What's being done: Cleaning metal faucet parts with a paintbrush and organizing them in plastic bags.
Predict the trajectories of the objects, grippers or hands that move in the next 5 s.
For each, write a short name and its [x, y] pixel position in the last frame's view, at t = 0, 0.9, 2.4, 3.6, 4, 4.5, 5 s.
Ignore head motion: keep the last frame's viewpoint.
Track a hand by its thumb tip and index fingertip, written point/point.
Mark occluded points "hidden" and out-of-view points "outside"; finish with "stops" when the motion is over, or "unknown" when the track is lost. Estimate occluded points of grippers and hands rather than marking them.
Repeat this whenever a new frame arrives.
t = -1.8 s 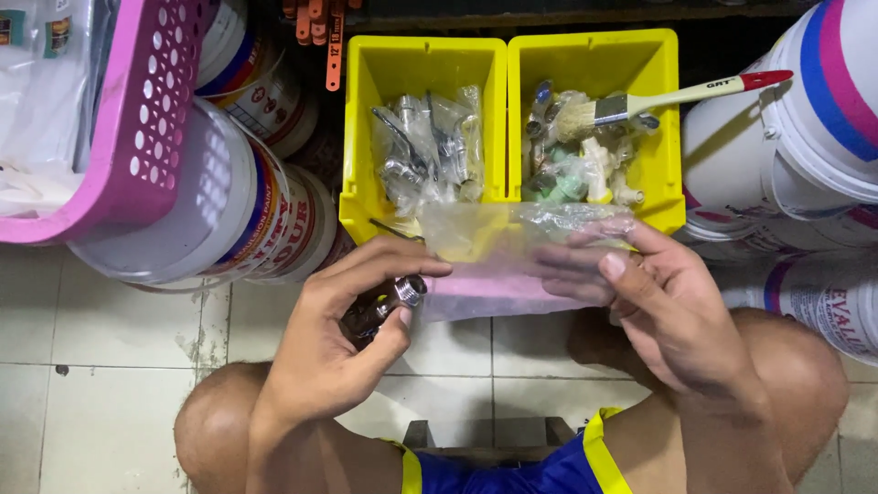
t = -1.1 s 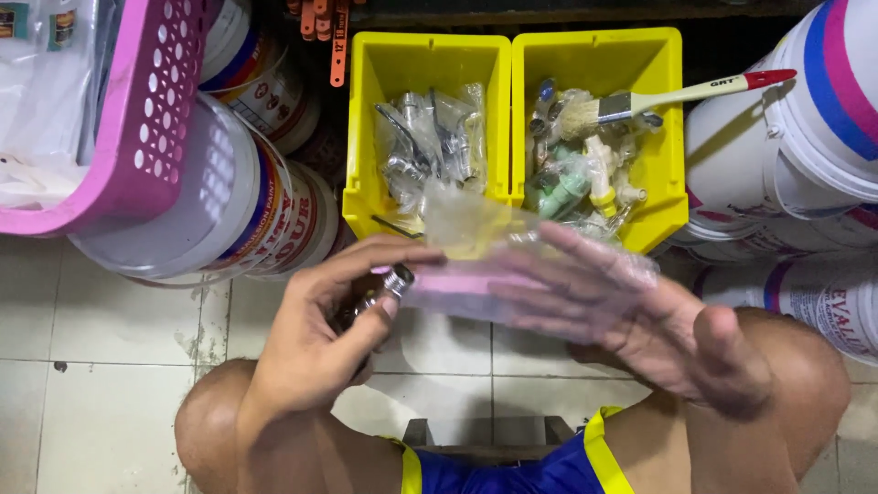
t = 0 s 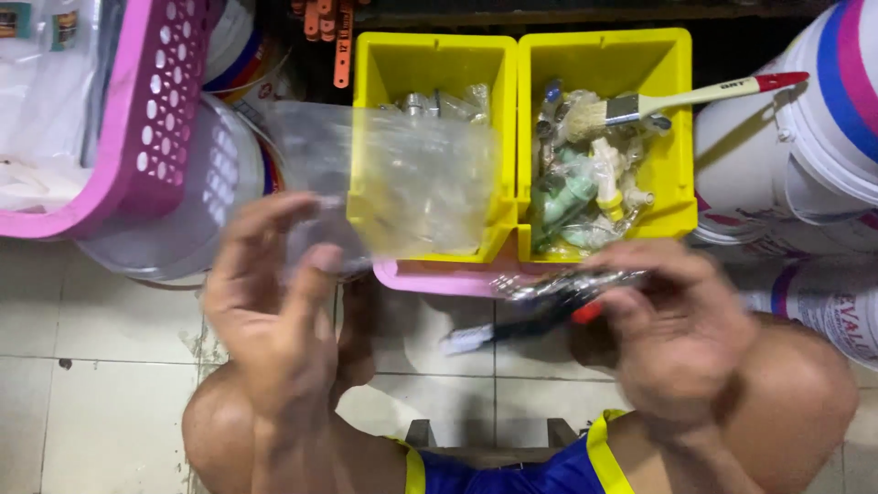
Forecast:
chrome faucet with black lever: [569, 295] [584, 238] [479, 283] [559, 305] [531, 261] [494, 258] [440, 229]
clear plastic bag: [384, 185] [336, 211] [488, 294] [577, 291] [550, 257] [491, 251] [423, 207]
left hand: [334, 246]/[297, 206] [263, 251]/[218, 223] [502, 310]/[491, 293] [569, 333]/[564, 294] [517, 280]/[512, 245] [464, 258]/[455, 226] [407, 232]/[392, 236]
right hand: [607, 292]/[623, 264] [625, 237]/[620, 221] [546, 301]/[574, 315] [656, 271]/[663, 275] [639, 270]/[641, 244] [591, 296]/[570, 296] [486, 284]/[485, 269]

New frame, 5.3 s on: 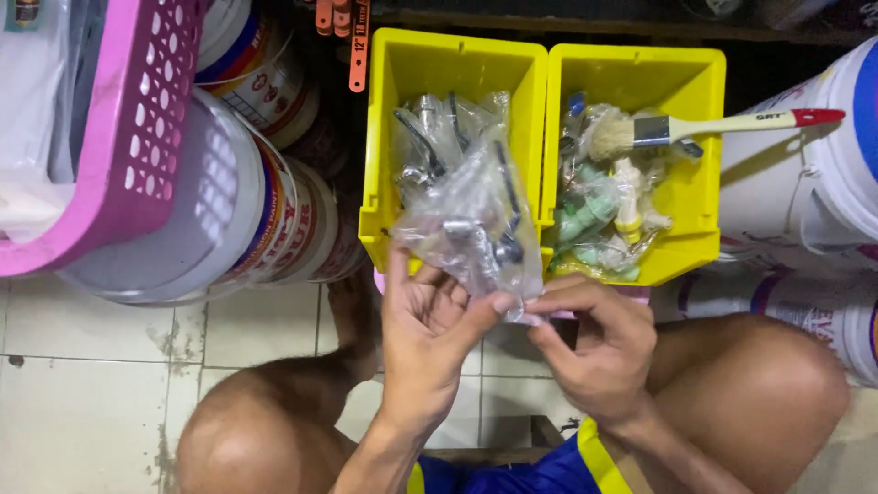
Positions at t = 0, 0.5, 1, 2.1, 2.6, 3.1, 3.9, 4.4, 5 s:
chrome faucet with black lever: [491, 247] [557, 224] [546, 214] [546, 278] [524, 286] [513, 280] [500, 294] [491, 242] [460, 247]
clear plastic bag: [473, 226] [566, 213] [567, 203] [567, 279] [537, 290] [522, 281] [499, 293] [491, 242] [463, 250]
left hand: [509, 302]/[442, 219] [573, 292]/[526, 208] [559, 249]/[515, 197] [581, 310]/[541, 244] [554, 309]/[541, 276] [550, 289]/[529, 269] [556, 314]/[530, 287] [460, 243]/[435, 210] [441, 257]/[463, 211]
right hand: [526, 313]/[533, 309] [591, 297]/[645, 272] [658, 271]/[678, 243] [647, 290]/[654, 267] [610, 301]/[641, 280] [584, 307]/[577, 282] [586, 306]/[565, 300] [543, 296]/[560, 265] [516, 281]/[521, 260]

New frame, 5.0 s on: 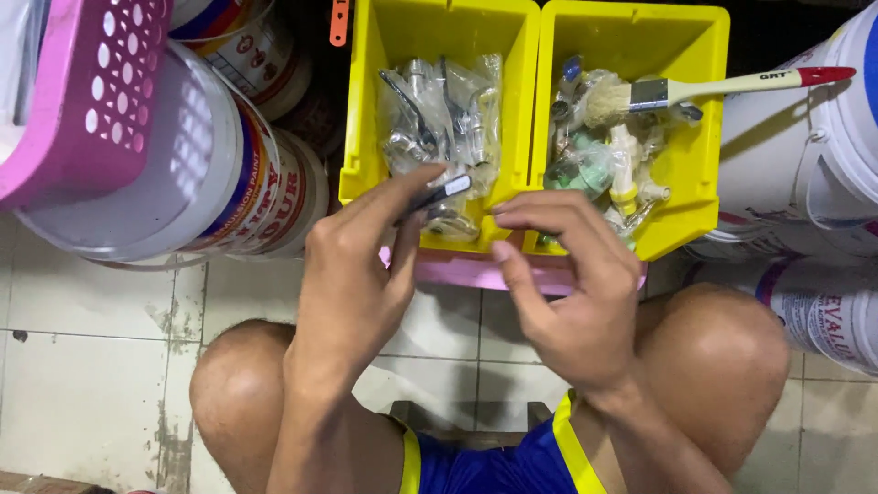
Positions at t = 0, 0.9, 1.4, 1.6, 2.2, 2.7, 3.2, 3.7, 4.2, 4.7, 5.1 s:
chrome faucet with black lever: [439, 206] [453, 204] [453, 200] [459, 202] [447, 201] [434, 202] [439, 218] stops
clear plastic bag: [442, 210] [458, 212] [459, 205] [462, 205] [448, 195] [432, 197] [437, 221] stops
chrome faucet with black lever: [674, 114] [674, 114] [674, 114] [674, 114] [672, 98] [673, 116] [545, 215] [543, 253] [520, 265] [519, 341] [511, 339]
crumpled clear plastic bag: [665, 123] [665, 123] [665, 123] [665, 123] [668, 107] [669, 122] [545, 218] [542, 253] [519, 261] [519, 336] [511, 334]
left hand: [419, 217]/[440, 166] [453, 208]/[451, 204] [471, 206]/[465, 186] [479, 205]/[481, 184] [490, 214]/[486, 188] [492, 222]/[491, 203] [515, 234]/[511, 204] [543, 262]/[551, 229] [533, 268]/[539, 230] [507, 331]/[508, 332] [512, 325]/[506, 297]
right hand: [497, 243]/[502, 221] [662, 204]/[660, 194] [623, 202]/[633, 170] [632, 182]/[641, 146] [669, 165]/[710, 81] [702, 85]/[703, 94] [642, 203]/[646, 203] [578, 234]/[581, 234] [536, 273]/[543, 238] [557, 313]/[546, 313] [541, 316]/[532, 310]

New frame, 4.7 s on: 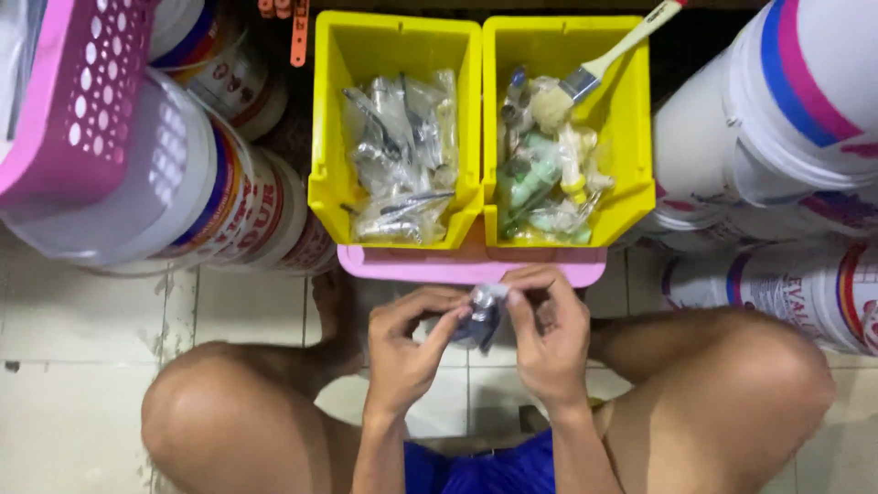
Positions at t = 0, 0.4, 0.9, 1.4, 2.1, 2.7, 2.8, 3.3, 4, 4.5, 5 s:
chrome faucet with black lever: [480, 316] [474, 317] [531, 360] [497, 188] [510, 189] [503, 186] [497, 190] [528, 172] [468, 155] [565, 117] [543, 130]
crumpled clear plastic bag: [481, 312] [474, 314] [531, 360] [502, 176] [515, 178] [511, 175] [505, 173] [533, 159] [443, 114] [540, 88] [518, 110]
left hand: [469, 307]/[471, 308] [475, 302]/[468, 276] [512, 337]/[511, 322] [482, 127]/[466, 136] [486, 172]/[502, 158] [495, 178]/[480, 181] [483, 173]/[463, 188] [503, 193]/[490, 190] [407, 151]/[352, 178] [443, 158]/[423, 144] [457, 180]/[430, 190]
right hand: [514, 287]/[506, 290] [500, 291]/[494, 288] [547, 304]/[548, 306] [497, 104]/[515, 78] [519, 123]/[531, 118] [511, 135]/[519, 129] [511, 138]/[518, 118] [540, 123]/[548, 129] [515, 170]/[512, 144] [595, 123]/[593, 125] [565, 138]/[565, 139]

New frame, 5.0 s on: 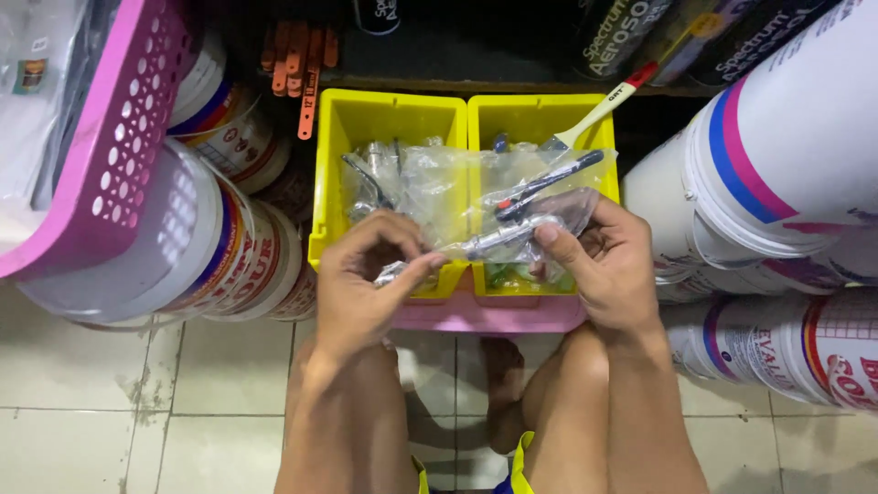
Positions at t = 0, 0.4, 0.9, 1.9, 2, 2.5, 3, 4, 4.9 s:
chrome faucet with black lever: [516, 220] [523, 221] [500, 240] [399, 210] [404, 212] [407, 227] [416, 244] [388, 207] [387, 212]
crumpled clear plastic bag: [494, 203] [505, 201] [481, 219] [542, 145] [540, 150] [528, 186] stops
paintbrush with red-tipped handle: [587, 122] [587, 122] [587, 122] [587, 122] [587, 122] [588, 112] [622, 124] [536, 239] [523, 246]
left hand: [442, 256]/[418, 264] [419, 236]/[438, 225] [453, 276]/[459, 240] [353, 221]/[359, 191] [361, 222]/[363, 192] [378, 219]/[384, 194] [406, 228]/[409, 197] [396, 222]/[367, 201] [391, 233]/[365, 228]
right hand: [537, 223]/[537, 222] [555, 214]/[549, 216] [544, 218]/[525, 223] [608, 177]/[617, 144] [600, 175]/[601, 156] [628, 127]/[602, 102] [638, 128]/[646, 119] [546, 255]/[554, 246] [530, 263]/[532, 241]

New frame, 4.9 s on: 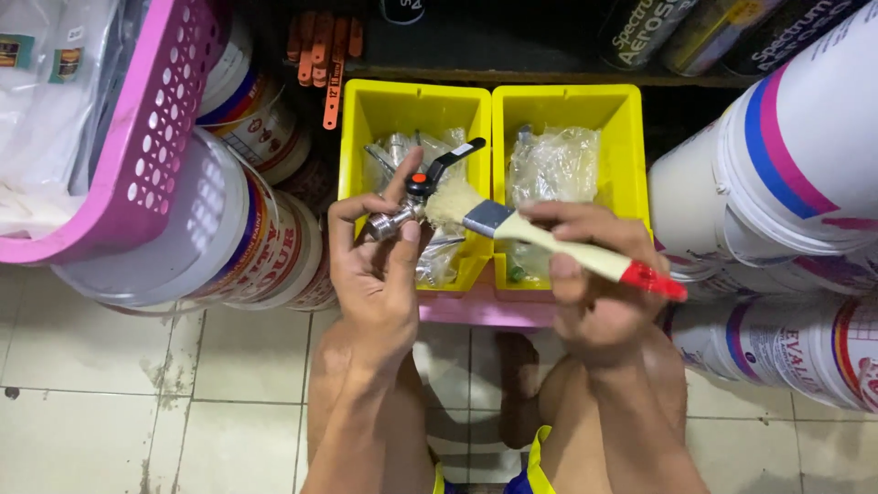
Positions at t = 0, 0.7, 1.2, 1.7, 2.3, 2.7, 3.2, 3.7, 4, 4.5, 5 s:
chrome faucet with black lever: [412, 203] [421, 204] [419, 209] [397, 206] [407, 203] [418, 209] [419, 226] [407, 220] [431, 235] [418, 234] [411, 229]
paintbrush with red-tipped handle: [546, 240] [559, 232] [549, 252] [528, 270] [547, 243] [589, 232] [567, 241] [535, 280] [613, 205] [613, 243] [584, 228]
left hand: [415, 224]/[389, 219] [419, 225]/[396, 222] [421, 229]/[401, 223] [402, 227]/[377, 219] [405, 223]/[383, 213] [418, 229]/[395, 222] [420, 242]/[405, 243] [418, 235]/[396, 250] [432, 245]/[420, 262] [421, 241]/[405, 259] [415, 237]/[395, 253]
right hand: [555, 256]/[557, 234] [568, 250]/[573, 229] [554, 273]/[558, 258] [535, 292]/[534, 271] [554, 265]/[560, 249] [607, 267]/[626, 239] [580, 262]/[588, 245] [550, 294]/[549, 279] [624, 219]/[630, 202] [635, 266]/[640, 242] [585, 252]/[601, 231]

